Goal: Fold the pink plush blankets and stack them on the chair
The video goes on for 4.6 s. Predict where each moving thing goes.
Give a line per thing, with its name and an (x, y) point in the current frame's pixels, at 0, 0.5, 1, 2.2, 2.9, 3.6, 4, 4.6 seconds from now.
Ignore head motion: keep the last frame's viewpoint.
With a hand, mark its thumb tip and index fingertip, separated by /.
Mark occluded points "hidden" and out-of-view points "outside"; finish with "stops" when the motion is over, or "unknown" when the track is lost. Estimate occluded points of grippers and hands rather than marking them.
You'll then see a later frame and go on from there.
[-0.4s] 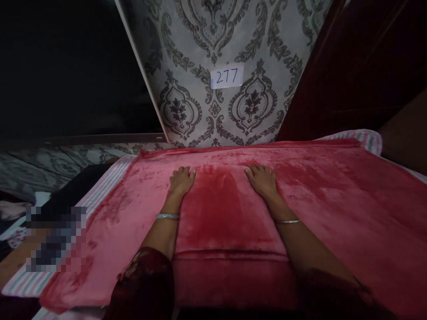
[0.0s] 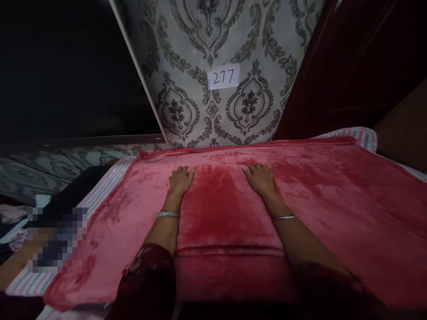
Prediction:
left hand: (193, 170)/(188, 168) (215, 193)/(209, 176) unknown
right hand: (245, 168)/(245, 167) (229, 190)/(228, 176) (225, 203)/(224, 188) (242, 240)/(236, 215) (242, 206)/(235, 195) (224, 176)/(224, 167) (232, 173)/(232, 165) (245, 171)/(246, 165)

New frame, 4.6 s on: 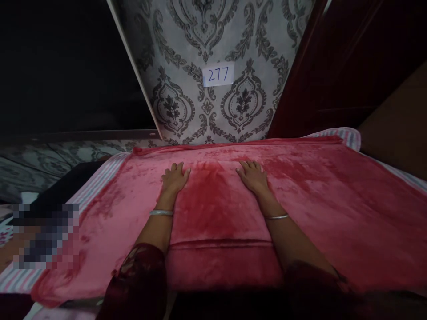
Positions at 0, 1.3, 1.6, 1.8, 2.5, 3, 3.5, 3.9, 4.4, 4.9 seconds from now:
folded pink plush blanket: (216, 201) (217, 202) (222, 209) stops
right hand: (238, 168)/(239, 163) (274, 203)/(273, 181) unknown

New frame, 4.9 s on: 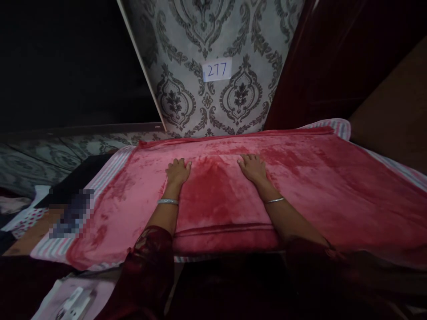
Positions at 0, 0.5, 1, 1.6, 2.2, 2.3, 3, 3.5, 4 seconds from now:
folded pink plush blanket: (218, 192) (218, 192) (217, 195) (219, 194) (229, 173) (231, 186) (226, 198) stops
left hand: (189, 163)/(184, 161) (172, 183)/(166, 175) (172, 195)/(162, 183) (167, 223)/(168, 203) (146, 124)/(147, 121) (165, 133)/(165, 133) (222, 165)/(220, 156) (223, 170)/(220, 162) (200, 164)/(196, 158)
right hand: (239, 160)/(240, 156) (270, 179)/(269, 172) (271, 189)/(271, 175) (276, 220)/(271, 198) (315, 108)/(314, 115) (287, 122)/(284, 129) (227, 162)/(226, 157) (226, 167)/(226, 161) (246, 161)/(247, 157)

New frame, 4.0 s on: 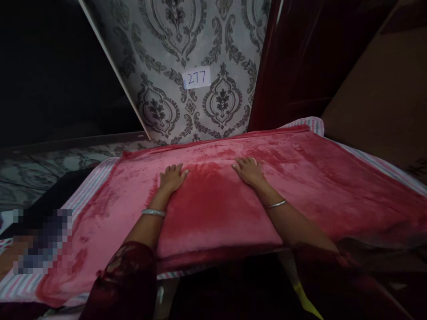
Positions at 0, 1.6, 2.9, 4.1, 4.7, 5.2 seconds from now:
folded pink plush blanket: (213, 204) (207, 124) (213, 195) stops
right hand: (233, 165)/(235, 160) (287, 107)/(289, 95) (216, 171)/(216, 162) (237, 170)/(238, 161) (221, 203)/(218, 188) (222, 203)/(219, 188)

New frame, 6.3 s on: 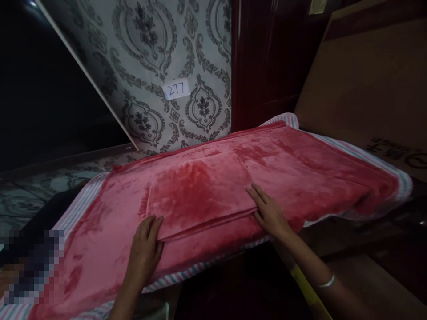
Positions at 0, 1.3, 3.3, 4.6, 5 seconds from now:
folded pink plush blanket: (199, 194) (199, 194) (213, 186) stops
left hand: (156, 237)/(162, 218) (149, 255)/(160, 238) (183, 169)/(180, 169) (216, 213)/(218, 195) (208, 219)/(209, 197)
right hand: (256, 209)/(246, 187) (258, 219)/(249, 198) (227, 156)/(224, 164) (194, 166)/(189, 161) (176, 169)/(175, 163)

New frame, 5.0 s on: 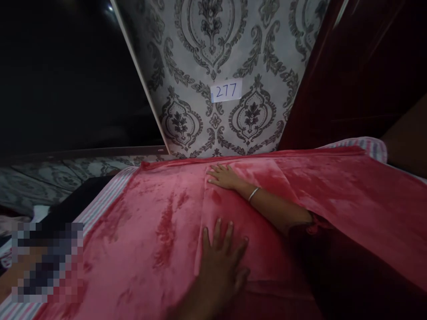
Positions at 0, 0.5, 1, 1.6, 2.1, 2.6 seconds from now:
left hand: (243, 268)/(248, 238) (237, 260)/(246, 237) (273, 186)/(280, 177) (278, 181)/(281, 174) (278, 182)/(281, 174) (262, 175)/(259, 161)
right hand: (207, 181)/(206, 172) (211, 175)/(208, 166) (256, 245)/(243, 218) (260, 247)/(244, 221) (258, 247)/(243, 222) (271, 212)/(262, 192)

